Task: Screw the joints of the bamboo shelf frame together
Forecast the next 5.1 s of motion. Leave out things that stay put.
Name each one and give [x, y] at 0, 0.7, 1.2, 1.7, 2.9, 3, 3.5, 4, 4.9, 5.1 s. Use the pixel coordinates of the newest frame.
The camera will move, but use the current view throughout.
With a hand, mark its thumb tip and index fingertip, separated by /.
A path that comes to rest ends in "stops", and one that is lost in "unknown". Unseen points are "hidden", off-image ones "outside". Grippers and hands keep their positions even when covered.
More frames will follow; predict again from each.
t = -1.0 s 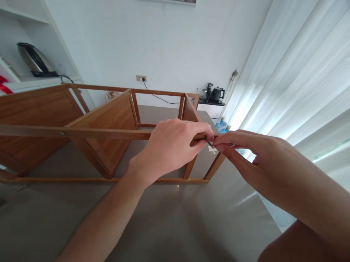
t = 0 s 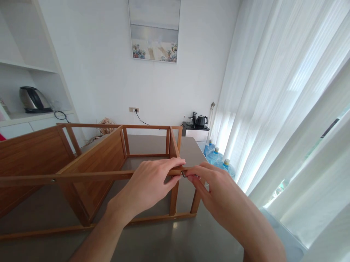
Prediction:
right hand: [194, 175]/[188, 186] [192, 177]/[189, 189] [194, 177]/[187, 186] [191, 174]/[186, 183] [191, 180]/[182, 187] [192, 179]/[184, 187] [191, 178]/[185, 185] [191, 181]/[191, 196] [192, 179]/[186, 188] [192, 178]/[187, 188]

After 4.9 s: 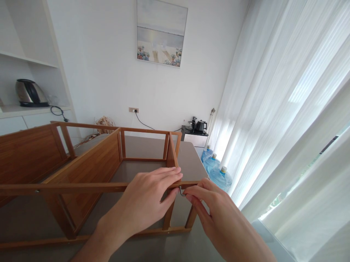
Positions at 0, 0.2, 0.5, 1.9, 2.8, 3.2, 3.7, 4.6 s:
right hand: [191, 196]/[183, 205] [191, 195]/[184, 206] [191, 193]/[184, 201] [191, 196]/[185, 207] [191, 192]/[186, 205] [193, 197]/[191, 214] [192, 196]/[189, 211] [192, 192]/[188, 206]

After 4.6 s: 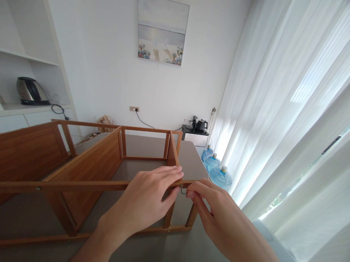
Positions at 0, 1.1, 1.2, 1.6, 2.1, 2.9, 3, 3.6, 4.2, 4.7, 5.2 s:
right hand: [193, 191]/[189, 205] [190, 198]/[188, 208] [190, 198]/[187, 210] [191, 197]/[178, 199] [193, 194]/[182, 198] [192, 196]/[187, 210] [193, 196]/[187, 208] [193, 192]/[183, 198] [192, 191]/[181, 196] [191, 193]/[185, 205] [193, 196]/[185, 207]

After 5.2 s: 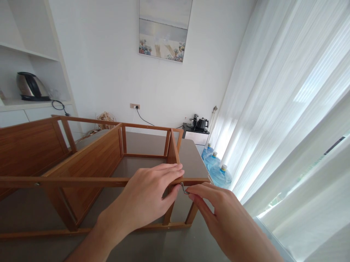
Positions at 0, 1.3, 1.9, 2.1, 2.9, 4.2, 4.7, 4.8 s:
left hand: [177, 184]/[186, 172] [183, 189]/[187, 173] [183, 191]/[186, 172] [179, 188]/[186, 172] [184, 192]/[187, 172] [183, 189]/[187, 172] stops
right hand: [194, 194]/[186, 204] [194, 189]/[187, 199] [194, 189]/[182, 194] [194, 189]/[184, 194] [193, 191]/[184, 197] [192, 192]/[185, 200] [190, 187]/[185, 188] [190, 186]/[186, 186]

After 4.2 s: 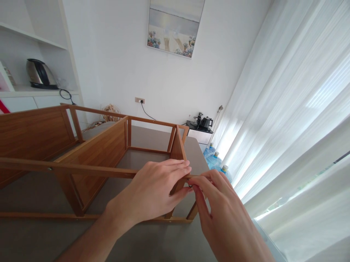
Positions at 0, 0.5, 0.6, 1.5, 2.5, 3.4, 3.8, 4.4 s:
small metal hex key: [191, 186] [192, 185] [193, 185] [192, 187] [192, 185] [189, 184] [191, 185] [201, 180]
left hand: [191, 185]/[194, 169] [192, 185]/[194, 168] [191, 185]/[193, 168] [184, 180]/[193, 169] [191, 186]/[194, 168] [189, 184]/[192, 171] [184, 179]/[192, 171] [191, 180]/[189, 172]
right hand: [200, 189]/[193, 196] [198, 184]/[193, 184] [199, 183]/[193, 183] [201, 189]/[191, 191] [202, 185]/[192, 188] [197, 184]/[186, 181] [197, 186]/[188, 184] [205, 188]/[202, 180]

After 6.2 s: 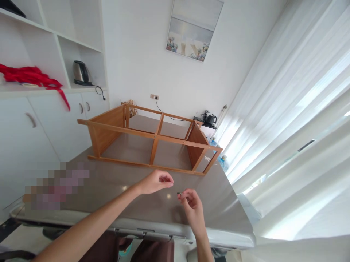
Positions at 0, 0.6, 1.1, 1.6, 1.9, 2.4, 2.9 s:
small metal hex key: [180, 194] [186, 191] [187, 192] [188, 193] [190, 192] [200, 188] [199, 173]
metal screw: hidden [183, 187] [185, 188] [186, 190] [189, 189] [199, 182] [196, 170]
left hand: [174, 185]/[173, 184] [184, 187]/[184, 187] [183, 188]/[183, 190] [186, 191]/[185, 191] [189, 190]/[188, 191] [199, 182]/[200, 180] [195, 170]/[193, 166]
right hand: [182, 194]/[182, 189] [188, 196]/[183, 189] [188, 195]/[184, 190] [190, 197]/[185, 191] [192, 196]/[188, 191] [200, 185]/[198, 184] [199, 174]/[199, 173]

